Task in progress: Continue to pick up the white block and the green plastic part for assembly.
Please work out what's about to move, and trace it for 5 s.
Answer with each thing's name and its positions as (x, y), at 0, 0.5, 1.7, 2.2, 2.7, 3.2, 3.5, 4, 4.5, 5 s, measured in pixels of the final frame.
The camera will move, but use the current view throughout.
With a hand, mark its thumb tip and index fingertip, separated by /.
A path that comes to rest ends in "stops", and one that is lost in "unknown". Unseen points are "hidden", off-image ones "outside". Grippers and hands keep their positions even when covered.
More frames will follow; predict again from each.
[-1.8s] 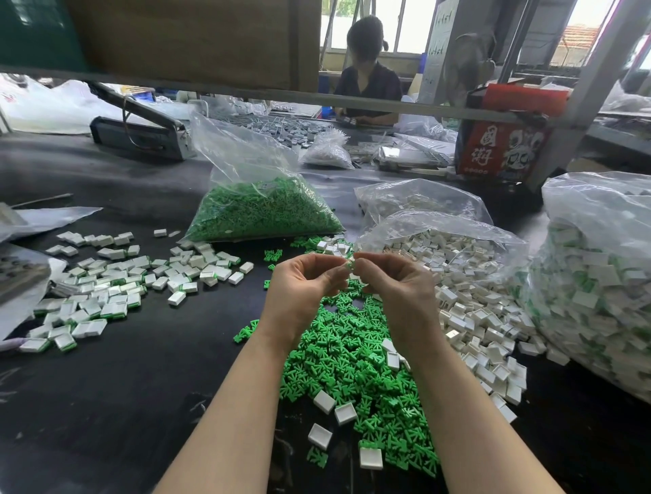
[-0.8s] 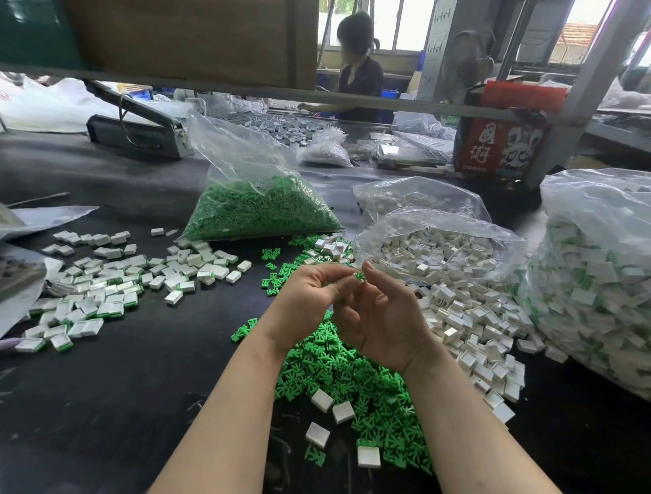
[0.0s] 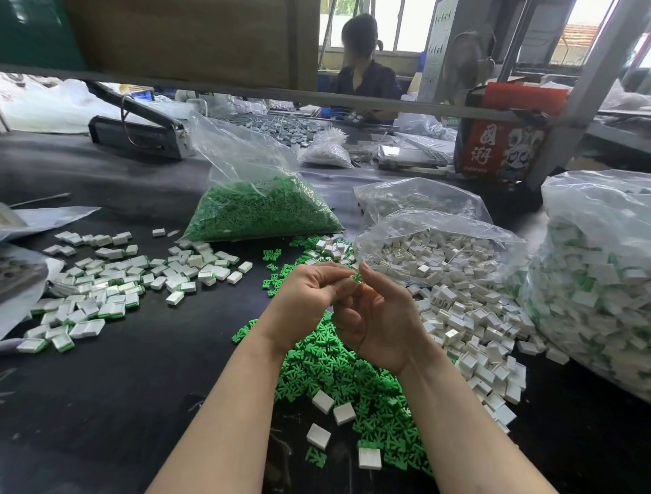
left hand: (351, 280)/(362, 283) (353, 282)/(361, 284) (350, 275)/(356, 284) (354, 272)/(357, 275) (354, 267)/(357, 271) (348, 270)/(354, 277) (342, 273)/(354, 271) (348, 278)/(348, 294) (346, 279)/(356, 295) (348, 271)/(352, 266)
right hand: (355, 268)/(347, 296) (356, 268)/(350, 299) (360, 271)/(358, 289) (362, 266)/(362, 279) (372, 260)/(371, 278) (362, 272)/(363, 289) (354, 274)/(353, 294) (353, 278)/(359, 300) (351, 274)/(344, 296) (361, 269)/(350, 290)

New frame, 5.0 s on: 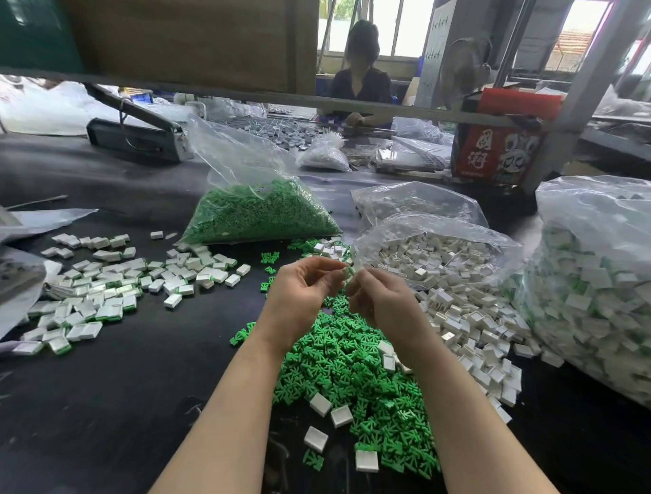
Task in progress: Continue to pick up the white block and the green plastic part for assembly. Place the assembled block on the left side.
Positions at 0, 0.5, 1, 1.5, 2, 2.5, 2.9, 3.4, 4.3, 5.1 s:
white block: (344, 270) (349, 273) (335, 278) (343, 275) (350, 272) (358, 270) (304, 269) (255, 279) (164, 296) (164, 296)
green plastic part: (348, 273) (353, 271) hidden hidden hidden (359, 266) hidden hidden hidden hidden
white block: hidden hidden hidden hidden hidden hidden hidden hidden (358, 280) (326, 266)
left hand: (345, 274)/(349, 269) (346, 272)/(353, 268) (348, 282)/(357, 275) (348, 282)/(357, 280) (349, 282)/(356, 284) (357, 274)/(364, 268) (306, 266)/(298, 262) (205, 280)/(189, 275) (358, 278)/(363, 282) (336, 276)/(331, 263)
right hand: (359, 272)/(347, 293) (356, 272)/(337, 279) (347, 279)/(330, 289) (349, 273)/(332, 295) (347, 272)/(341, 300) (366, 259)/(348, 288) (370, 281)/(361, 302) (399, 298)/(395, 288) (353, 285)/(354, 246) (340, 307)/(343, 299)

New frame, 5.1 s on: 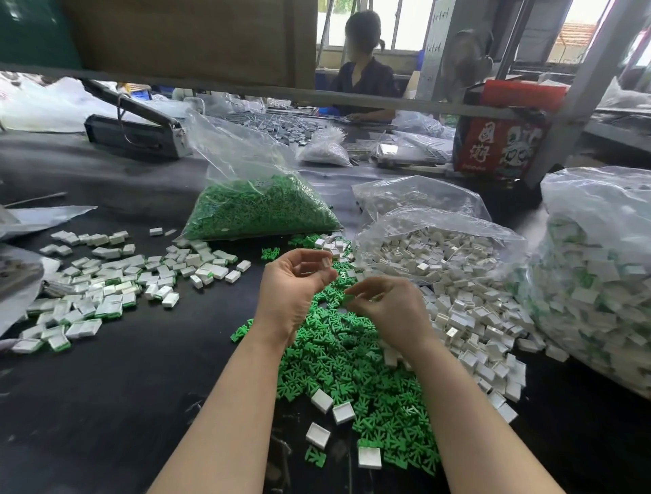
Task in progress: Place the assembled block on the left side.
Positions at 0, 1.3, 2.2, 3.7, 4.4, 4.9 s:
white block: (328, 262) (347, 264) (346, 271) (348, 277) (354, 264) hidden
green plastic part: (347, 296) (352, 264) (352, 271) (352, 278) (358, 261) hidden
left hand: (337, 272)/(332, 258) (351, 272)/(349, 261) (353, 272)/(346, 269) (350, 275)/(369, 292) (356, 263)/(371, 254) (343, 271)/(349, 271)
right hand: (342, 303)/(344, 294) (358, 266)/(357, 267) (356, 268)/(357, 280) (354, 286)/(357, 299) (361, 255)/(340, 275) (349, 263)/(334, 288)

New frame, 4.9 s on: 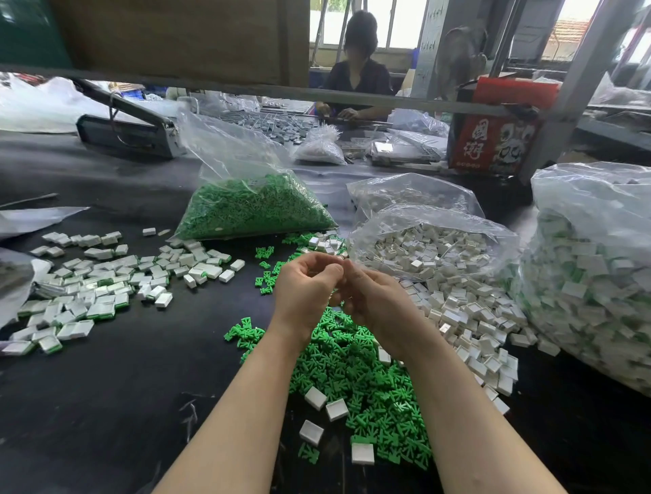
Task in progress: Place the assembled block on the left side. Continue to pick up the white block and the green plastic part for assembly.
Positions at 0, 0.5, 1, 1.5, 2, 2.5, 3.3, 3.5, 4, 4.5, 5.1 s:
left hand: (336, 268)/(342, 268) (337, 269)/(336, 273) (343, 277)/(350, 275) (347, 274)/(351, 272) (347, 271)/(343, 272) (344, 275)/(360, 260) (342, 267)/(348, 250) (283, 267)/(283, 258) (217, 267)/(193, 259) (332, 273)/(335, 278) (308, 253)/(322, 249)
right hand: (342, 261)/(327, 285) (339, 262)/(326, 296) (347, 262)/(330, 295) (344, 262)/(326, 294) (338, 263)/(327, 290) (340, 266)/(327, 289) (357, 259)/(342, 295) (371, 269)/(363, 291) (355, 287)/(367, 286) (346, 283)/(352, 279) (328, 317)/(330, 310)

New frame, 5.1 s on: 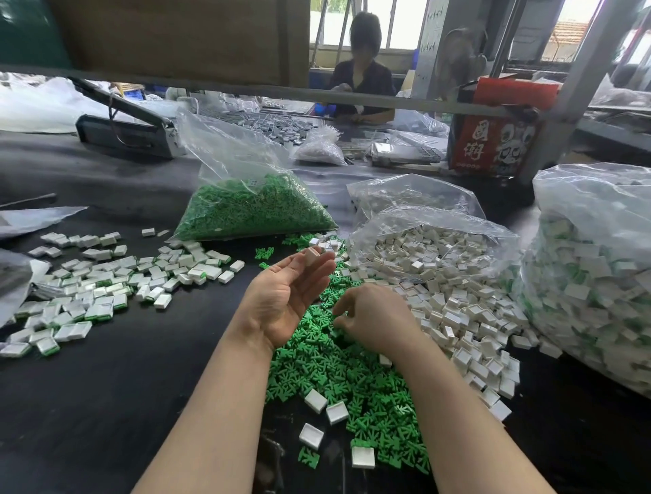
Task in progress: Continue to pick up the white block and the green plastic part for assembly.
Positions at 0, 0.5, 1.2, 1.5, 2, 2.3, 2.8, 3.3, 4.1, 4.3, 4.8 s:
white block: (313, 254) (315, 255) (338, 265) (339, 266) (342, 268) (344, 269) (344, 268) (343, 269) (344, 269) (344, 270) (345, 275)
green plastic part: hidden (339, 279) (347, 259) (347, 261) (348, 264) (349, 265) (348, 264) (348, 265) (348, 266) (349, 270) (351, 272)
left hand: (308, 254)/(322, 250) (311, 255)/(321, 251) (337, 265)/(341, 263) (339, 265)/(342, 264) (341, 270)/(343, 269) (344, 273)/(346, 271) (342, 272)/(344, 271) (342, 274)/(343, 273) (343, 274)/(344, 272) (341, 273)/(344, 270) (342, 270)/(350, 288)
right hand: (328, 319)/(330, 312) (340, 282)/(338, 280) (352, 264)/(354, 254) (351, 264)/(354, 255) (353, 266)/(355, 260) (354, 266)/(356, 260) (353, 266)/(357, 261) (352, 270)/(354, 266) (350, 274)/(354, 262) (350, 275)/(351, 281) (356, 267)/(358, 292)

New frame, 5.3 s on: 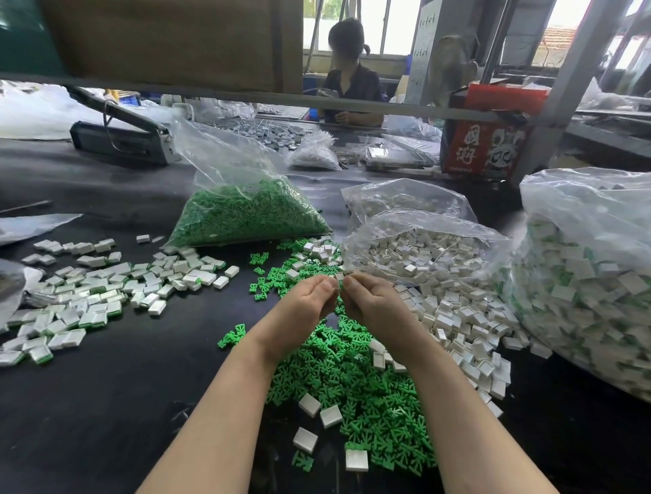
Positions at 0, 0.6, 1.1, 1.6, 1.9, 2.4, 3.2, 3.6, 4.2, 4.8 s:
green plastic part: (341, 283) hidden hidden hidden hidden (341, 267) (335, 268) hidden hidden hidden
left hand: (337, 280)/(346, 297) (336, 273)/(356, 286) (336, 274)/(353, 276) (338, 270)/(339, 294) (329, 267)/(339, 290) (334, 267)/(340, 266) (326, 271)/(334, 265) (332, 277)/(342, 274) (335, 273)/(345, 275) (338, 274)/(348, 277)
right hand: (342, 279)/(347, 301) (343, 268)/(337, 294) (341, 275)/(342, 288) (339, 275)/(344, 287) (333, 271)/(341, 269) (336, 275)/(341, 269) (329, 277)/(335, 274) (340, 263)/(320, 297) (342, 261)/(323, 295) (340, 261)/(329, 313)

